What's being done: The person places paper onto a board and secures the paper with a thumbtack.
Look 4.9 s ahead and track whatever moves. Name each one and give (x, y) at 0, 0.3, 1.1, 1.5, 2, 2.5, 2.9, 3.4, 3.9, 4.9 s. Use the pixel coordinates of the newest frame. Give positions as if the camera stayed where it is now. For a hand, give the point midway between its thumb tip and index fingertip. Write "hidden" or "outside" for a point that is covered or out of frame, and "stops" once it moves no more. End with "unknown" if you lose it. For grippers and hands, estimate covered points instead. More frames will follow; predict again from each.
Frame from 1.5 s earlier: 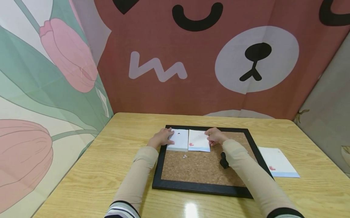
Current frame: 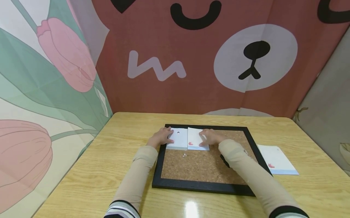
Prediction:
left hand: (175, 136) (176, 137) (193, 137) (192, 138) (192, 138) (186, 135) (169, 132) (157, 144) (155, 147) (162, 137)

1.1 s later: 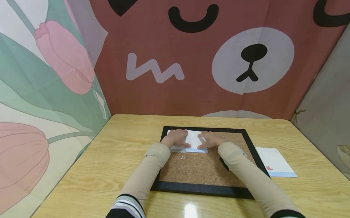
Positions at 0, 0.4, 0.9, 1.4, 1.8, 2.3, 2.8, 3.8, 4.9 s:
left hand: (191, 139) (191, 140) (190, 140) (184, 137) (168, 134) (155, 146) (153, 149) (160, 139) (173, 137)

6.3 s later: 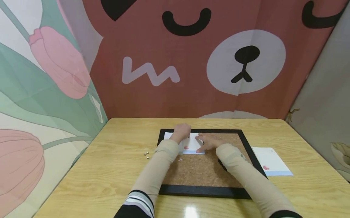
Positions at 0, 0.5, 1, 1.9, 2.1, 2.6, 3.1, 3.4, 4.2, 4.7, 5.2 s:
left hand: (189, 135) (192, 135) (193, 137) (192, 137) (192, 137) (191, 137) (193, 143) stops

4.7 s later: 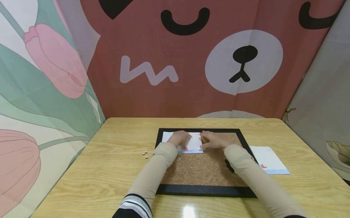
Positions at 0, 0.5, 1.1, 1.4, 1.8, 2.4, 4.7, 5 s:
right hand: (201, 142) (211, 138) (227, 139) (239, 139) (257, 144) (268, 153) (284, 151) (283, 149)

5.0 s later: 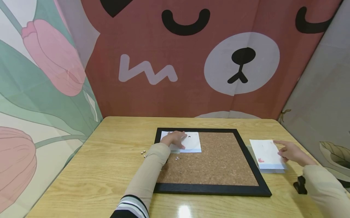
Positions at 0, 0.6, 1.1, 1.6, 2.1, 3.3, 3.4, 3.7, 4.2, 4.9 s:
white note paper with blue edge: (267, 154) (257, 148) (247, 145) (235, 143) (229, 141) (216, 142) (215, 142) stops
right hand: (279, 149) (267, 144) (257, 142) (246, 139) (238, 138) (225, 137) (224, 138) (221, 138) (218, 138) (220, 142)

